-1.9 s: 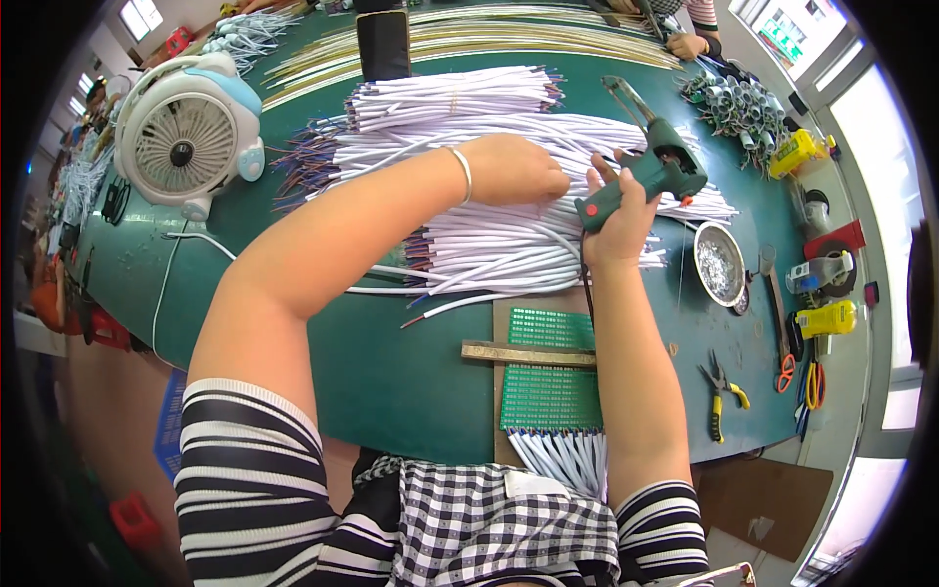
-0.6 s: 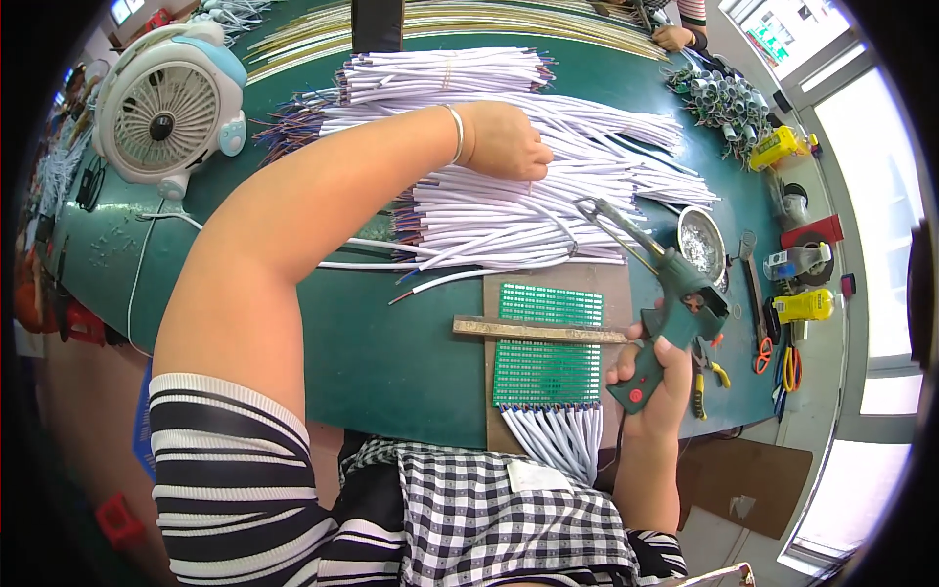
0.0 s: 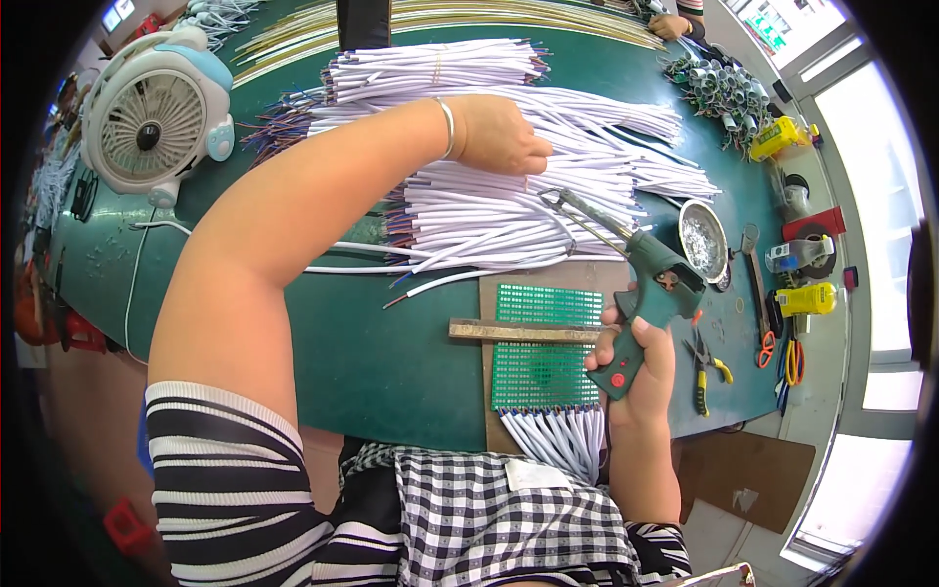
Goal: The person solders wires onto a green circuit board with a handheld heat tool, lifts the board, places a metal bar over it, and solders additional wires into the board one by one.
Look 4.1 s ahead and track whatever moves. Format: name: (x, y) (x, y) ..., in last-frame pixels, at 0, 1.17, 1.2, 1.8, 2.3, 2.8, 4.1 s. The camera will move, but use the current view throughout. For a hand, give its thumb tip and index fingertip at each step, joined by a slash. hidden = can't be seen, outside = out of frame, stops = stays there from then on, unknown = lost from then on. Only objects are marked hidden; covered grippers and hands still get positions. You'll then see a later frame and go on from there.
green soldering gun: (653, 271) (637, 246) (639, 246) (742, 307) (761, 352) (773, 371) (777, 397)
left hand: (516, 161)/(517, 156) (511, 157)/(517, 151) (511, 157)/(517, 151) (506, 164)/(506, 163) (518, 165)/(515, 162) (506, 182)/(511, 179) (508, 154)/(513, 153)
right hand: (640, 320)/(633, 286) (626, 291)/(613, 276) (627, 292)/(614, 276) (722, 350)/(714, 314) (740, 385)/(736, 355) (751, 395)/(744, 370) (752, 419)/(754, 388)

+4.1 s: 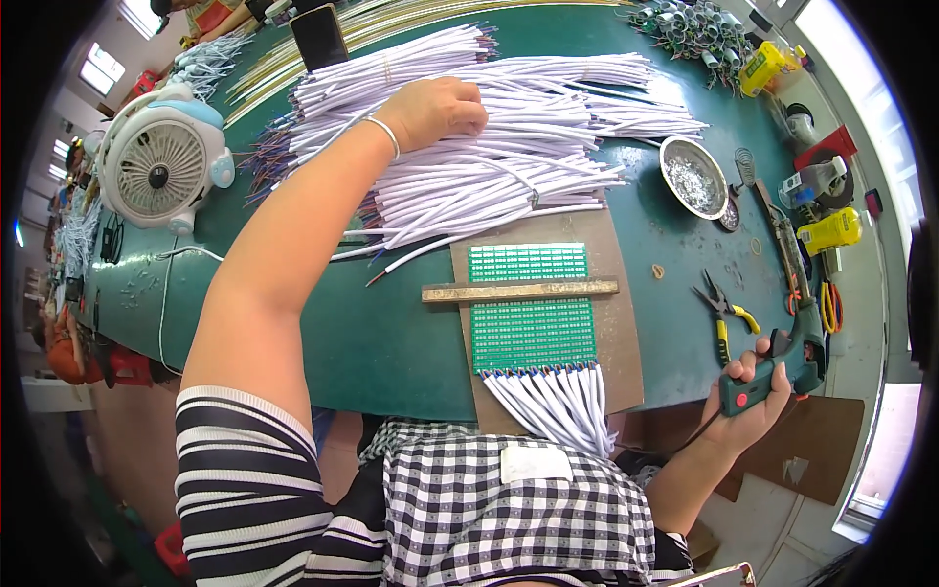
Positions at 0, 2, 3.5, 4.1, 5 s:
green soldering gun: (805, 338) (821, 357) (636, 388) (632, 390) (625, 391)
right hand: (780, 367)/(779, 331) (782, 389)/(791, 350) (604, 430)/(589, 391) (596, 427)/(575, 399) (587, 432)/(574, 401)

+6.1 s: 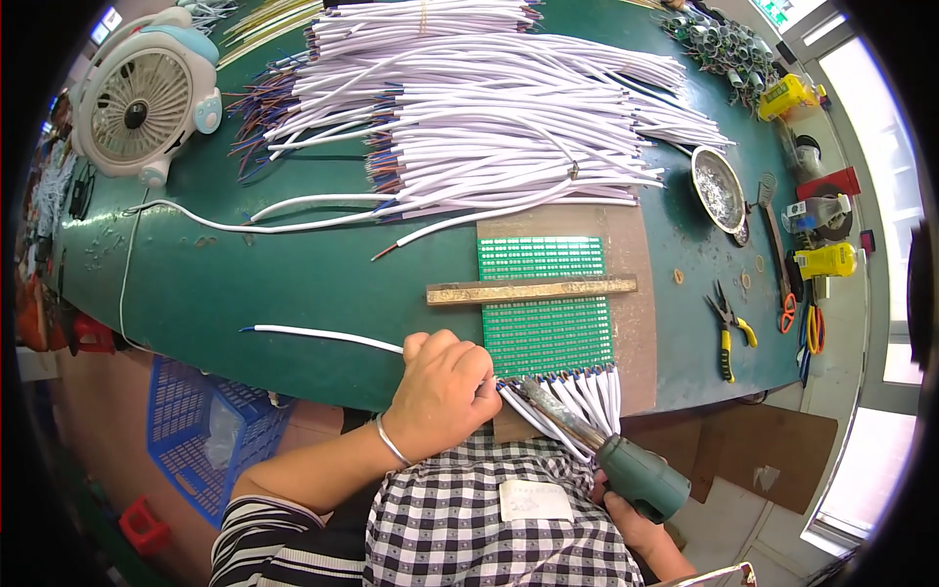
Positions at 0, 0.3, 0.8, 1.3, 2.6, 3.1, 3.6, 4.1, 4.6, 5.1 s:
green soldering gun: (625, 464) (618, 460) (615, 458) (616, 452) (654, 435) (647, 434) (634, 433) (670, 432) (689, 390) (669, 395)
right hand: (592, 500)/(594, 483) (590, 500)/(593, 478) (589, 497)/(589, 474) (595, 488)/(597, 463) (643, 477)/(640, 429) (631, 485)/(630, 445) (622, 481)/(622, 443) (636, 482)/(643, 432) (669, 434)/(640, 404) (655, 440)/(627, 402)

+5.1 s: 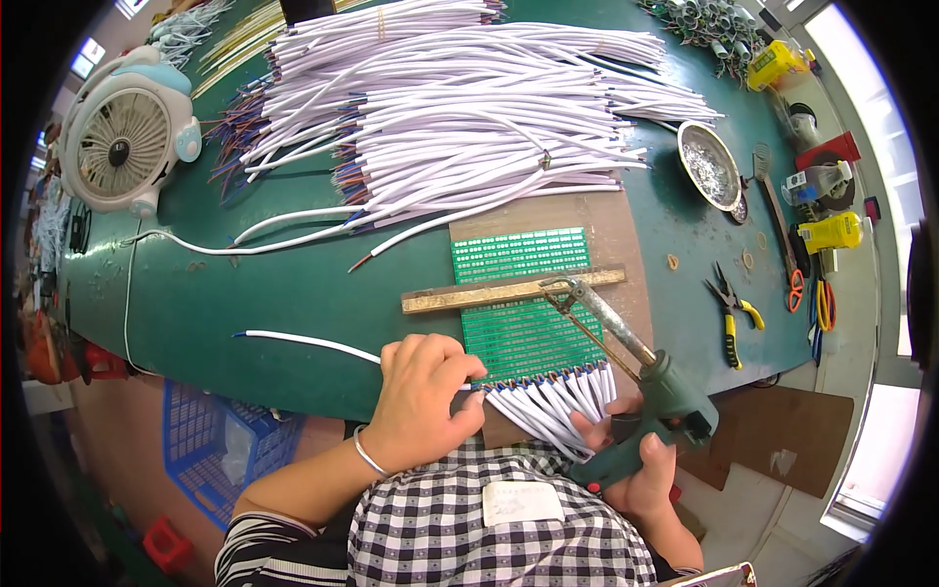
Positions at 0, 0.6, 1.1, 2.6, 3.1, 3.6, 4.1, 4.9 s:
green soldering gun: (666, 390) (656, 396) (662, 398) (733, 403) (673, 442) (662, 465) (639, 463) (634, 457)
white cable: (362, 354) (363, 355) (361, 364) (356, 381) stops
green circuit board with attached wires: (530, 305) (526, 309) (508, 312) (529, 307) stops
left hand: (473, 395)/(473, 379) (475, 406)/(482, 393) (468, 413)/(480, 411) unknown
right hand: (651, 439)/(623, 399) (639, 442)/(614, 399) (640, 441)/(614, 400) (715, 431)/(705, 388) (649, 485)/(627, 443) (635, 500)/(625, 468) (616, 489)/(614, 471) (612, 493)/(623, 453)

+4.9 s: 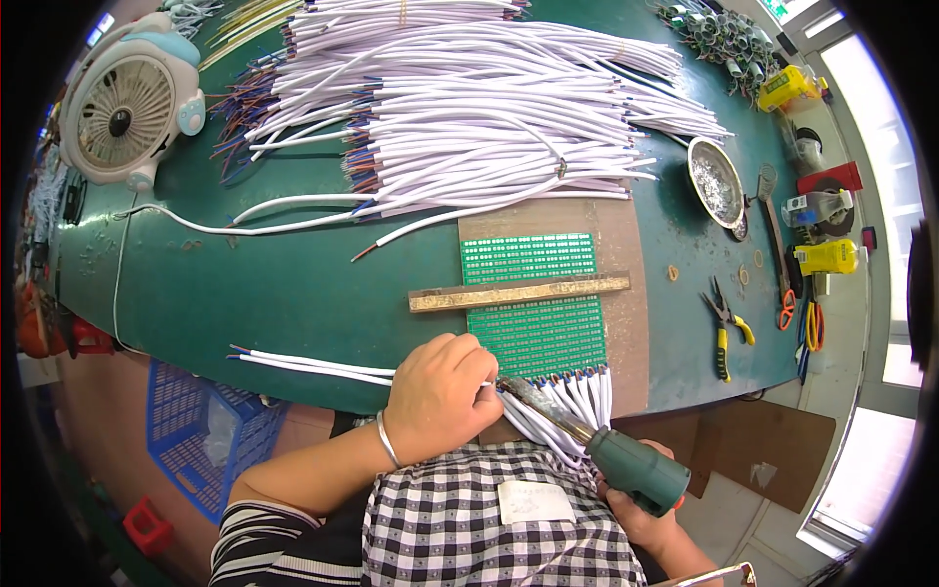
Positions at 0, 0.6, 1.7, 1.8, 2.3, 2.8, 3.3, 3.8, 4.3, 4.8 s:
green soldering gun: (624, 461) (644, 457) (630, 454) (631, 454) (630, 453) (672, 442) (664, 442) (643, 445) (634, 441) (628, 439)
white cable: (361, 368) (361, 368) (361, 366) (361, 366) (361, 366) (370, 366) (367, 369) (367, 343) (371, 329) (372, 327)
right hand: (601, 494)/(614, 456) (612, 495)/(615, 463) (610, 495)/(614, 461) (610, 495)/(615, 460) (612, 495)/(621, 454) (650, 480)/(632, 445) (640, 486)/(634, 441) (625, 493)/(627, 446) (619, 489)/(622, 447) (618, 488)/(621, 447)

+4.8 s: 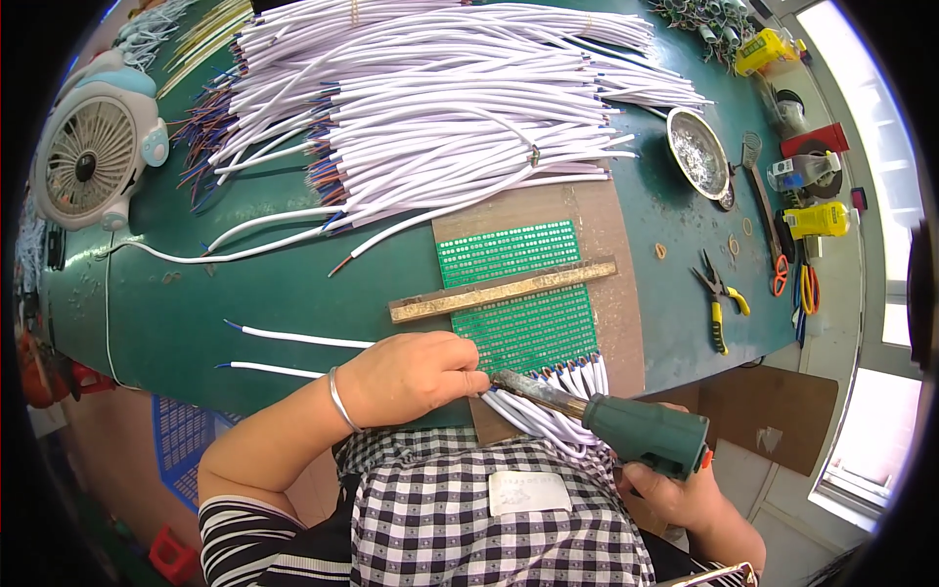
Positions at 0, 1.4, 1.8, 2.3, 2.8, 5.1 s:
green soldering gun: (627, 426) (691, 381) (727, 387) (727, 388) (725, 387) (620, 459)
white cable: (355, 343) (351, 396) (358, 383) stops
left hand: (460, 391)/(479, 383) (465, 384)/(466, 371) (604, 170)/(603, 158) (615, 154)/(609, 142) unknown
right hand: (621, 476)/(621, 435) (689, 415)/(650, 393) (720, 414)/(683, 389) (715, 414)/(688, 389) (714, 417)/(697, 385) (597, 494)/(599, 470)

